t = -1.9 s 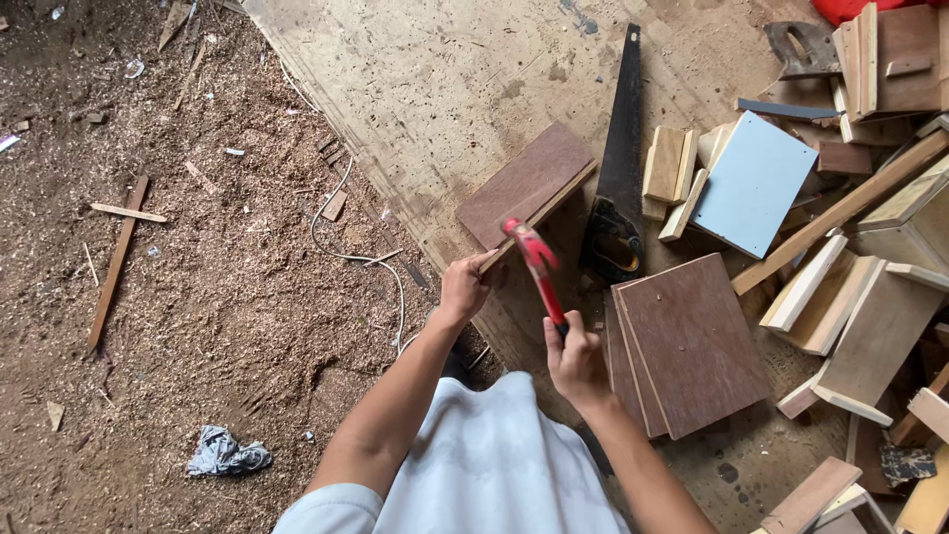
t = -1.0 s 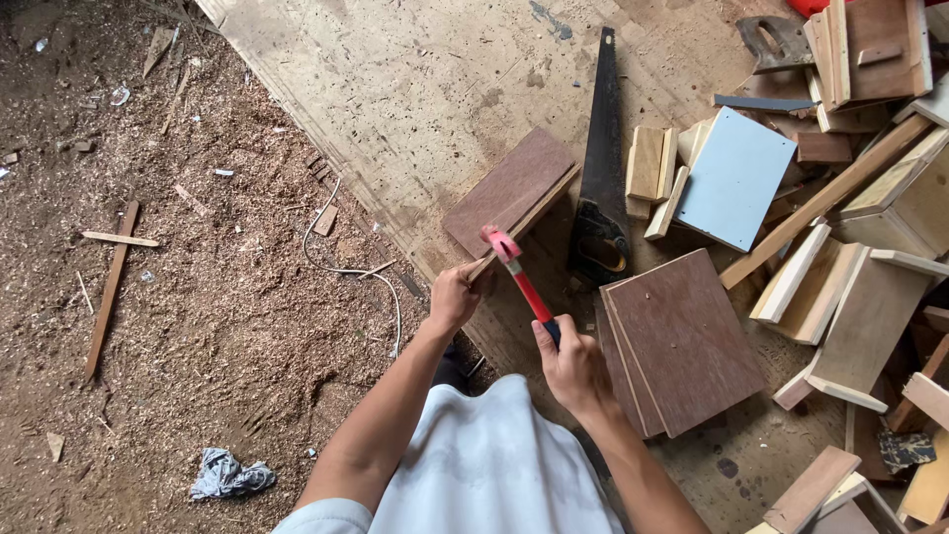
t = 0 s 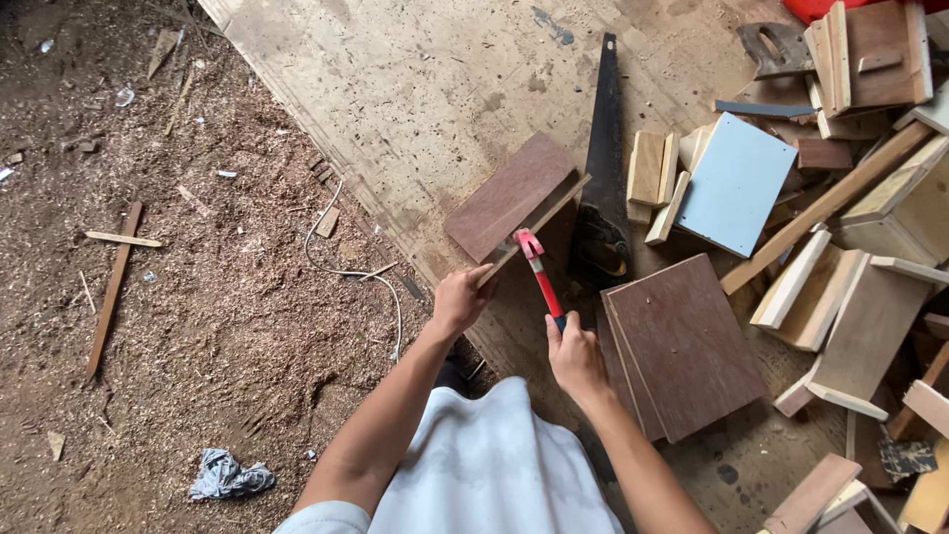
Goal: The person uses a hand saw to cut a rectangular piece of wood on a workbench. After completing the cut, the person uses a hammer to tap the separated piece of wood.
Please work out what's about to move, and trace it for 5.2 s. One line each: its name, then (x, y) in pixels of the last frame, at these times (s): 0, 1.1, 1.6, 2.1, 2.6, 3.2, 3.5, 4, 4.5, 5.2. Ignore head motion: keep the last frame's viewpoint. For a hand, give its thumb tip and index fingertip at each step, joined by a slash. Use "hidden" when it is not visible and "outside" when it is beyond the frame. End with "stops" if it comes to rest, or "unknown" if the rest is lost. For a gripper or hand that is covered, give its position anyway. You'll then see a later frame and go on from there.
red claw hammer: (540, 273) (522, 286) (532, 273) (544, 266) (536, 274) (530, 275) (520, 296) (523, 292) (522, 297) (513, 303)
right hand: (548, 316)/(563, 325) (536, 317)/(542, 324) (540, 310)/(548, 320) (545, 311)/(551, 320) (543, 308)/(550, 324) (545, 321)/(554, 334) (531, 325)/(543, 336) (535, 326)/(544, 334) (533, 337)/(544, 346) (524, 333)/(539, 346)

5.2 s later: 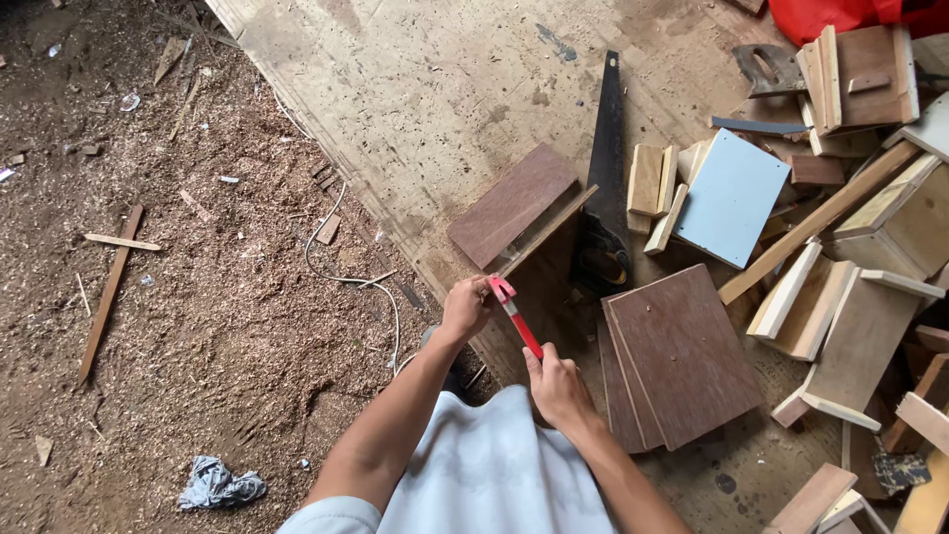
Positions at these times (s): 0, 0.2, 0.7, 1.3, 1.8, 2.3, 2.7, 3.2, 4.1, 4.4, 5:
red claw hammer: (515, 314) (526, 309) (519, 317) (542, 299) (550, 277) (559, 260) (549, 271) (544, 281) (580, 264) (546, 279) (542, 284)
left hand: (499, 304)/(508, 289) (493, 304)/(500, 278) (495, 288)/(500, 277) (501, 297)/(491, 270) (499, 289)/(498, 277) (515, 276)/(506, 274) (513, 273)/(503, 278) (514, 273)/(504, 279) (508, 268)/(503, 269) stops
right hand: (526, 345)/(540, 358) (537, 350)/(544, 357) (534, 352)/(546, 364) (548, 334)/(556, 349) (552, 309)/(561, 324) (566, 312)/(571, 322) (559, 314)/(566, 331) (550, 317)/(560, 334) (580, 317)/(579, 330) (553, 311)/(562, 329) (549, 323)/(557, 335)

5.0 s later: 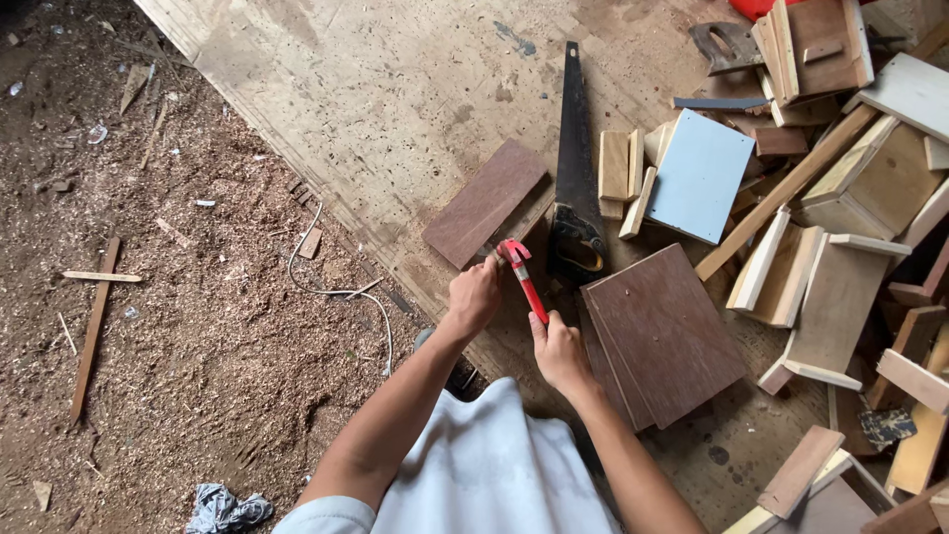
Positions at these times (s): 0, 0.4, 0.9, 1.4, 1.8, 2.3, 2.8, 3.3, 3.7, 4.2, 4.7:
red claw hammer: (523, 279) (550, 266) (538, 275) (535, 279) (537, 287) (539, 285) (545, 278) (549, 269) (545, 272) (556, 261) (554, 261)
thin plywood panel: (525, 231) (519, 245) (521, 246) (523, 243) (527, 250) stops
right hand: (534, 316)/(543, 328) (556, 309)/(559, 317) (544, 310)/(551, 325) (540, 311)/(550, 320) (540, 321)/(546, 329) (548, 313)/(554, 320) (553, 311)/(561, 319) (556, 301)/(563, 316) (553, 300)/(562, 310) stops

